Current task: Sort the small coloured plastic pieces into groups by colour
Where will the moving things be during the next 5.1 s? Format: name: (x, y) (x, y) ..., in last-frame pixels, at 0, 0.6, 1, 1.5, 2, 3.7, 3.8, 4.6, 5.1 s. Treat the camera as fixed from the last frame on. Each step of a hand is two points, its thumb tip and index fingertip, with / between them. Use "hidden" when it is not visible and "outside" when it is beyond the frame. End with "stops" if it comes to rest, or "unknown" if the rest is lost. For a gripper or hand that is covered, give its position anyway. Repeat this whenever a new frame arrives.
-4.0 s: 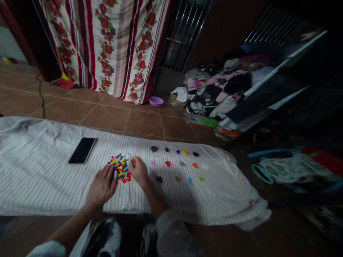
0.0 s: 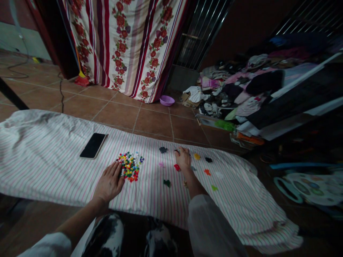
small dark red plastic piece: hidden hidden hidden hidden hidden (141, 160) (141, 159) (176, 152) (178, 154)
right hand: (177, 152)/(177, 148) (147, 164)/(142, 161) (141, 166)/(137, 164) (139, 168)/(135, 164) (137, 167)/(135, 165) (142, 162)/(140, 160) (143, 161)/(141, 159) (177, 154)/(175, 151) (181, 157)/(178, 154)

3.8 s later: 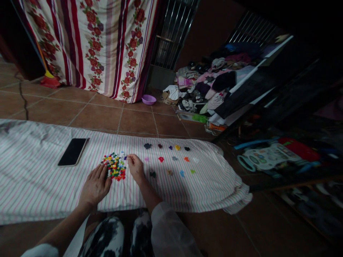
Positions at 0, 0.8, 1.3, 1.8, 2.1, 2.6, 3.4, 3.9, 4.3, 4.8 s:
small dark red plastic piece: (127, 157) (159, 146) (162, 147) (162, 147) (162, 147) (161, 147) hidden hidden hidden hidden
right hand: (130, 159)/(127, 157) (160, 148)/(158, 146) (164, 150)/(161, 147) (164, 150)/(161, 147) (163, 149)/(161, 146) (161, 150)/(160, 145) (159, 148)/(160, 144) (159, 146)/(159, 144) (135, 157)/(131, 156) (124, 167)/(119, 165)

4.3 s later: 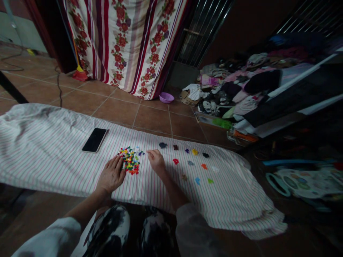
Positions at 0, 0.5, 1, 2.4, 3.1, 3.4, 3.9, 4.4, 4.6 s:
right hand: (150, 155)/(146, 152) (137, 162)/(133, 160) (137, 162)/(133, 160) (202, 185)/(197, 182) (200, 184)/(199, 179) (196, 181)/(197, 177) (197, 181)/(197, 178) (198, 181)/(200, 179) (201, 183)/(202, 181)

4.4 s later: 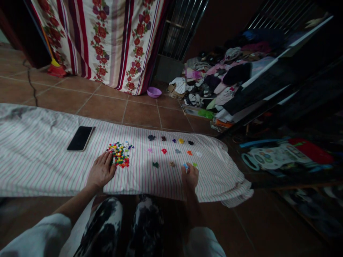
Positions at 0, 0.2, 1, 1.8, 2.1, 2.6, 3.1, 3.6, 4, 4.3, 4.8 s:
small red plastic piece: hidden hidden hidden (131, 164) (133, 162) (149, 154) (164, 151) stops
right hand: (184, 166)/(186, 164) (186, 167)/(188, 165) (129, 168)/(130, 166) (133, 168)/(130, 166) (134, 165)/(132, 163) (150, 156)/(148, 154) (166, 154)/(162, 153) (163, 154)/(162, 150) (163, 151)/(162, 149) stops

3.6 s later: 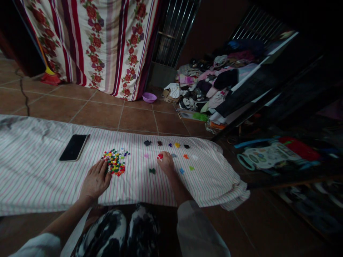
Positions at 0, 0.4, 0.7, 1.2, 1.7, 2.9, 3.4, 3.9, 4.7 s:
right hand: (160, 159)/(159, 155) (160, 156)/(159, 154) (160, 157)/(158, 153) (160, 156)/(158, 155) (160, 155)/(159, 152) (125, 165)/(120, 161) (129, 166)/(123, 164) (128, 170)/(122, 166) (128, 171)/(125, 169)

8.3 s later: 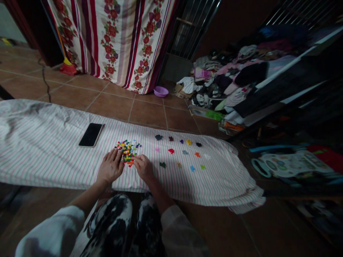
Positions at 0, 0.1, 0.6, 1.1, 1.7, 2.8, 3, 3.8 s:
small red plastic piece: hidden hidden (134, 159) (135, 158) (141, 155) (174, 150) stops
right hand: (135, 162)/(131, 159) (134, 162)/(131, 159) (137, 161)/(135, 161) (138, 161)/(134, 159) (145, 158)/(140, 155) (177, 149)/(175, 146) (175, 148)/(173, 146) (175, 149)/(171, 149)

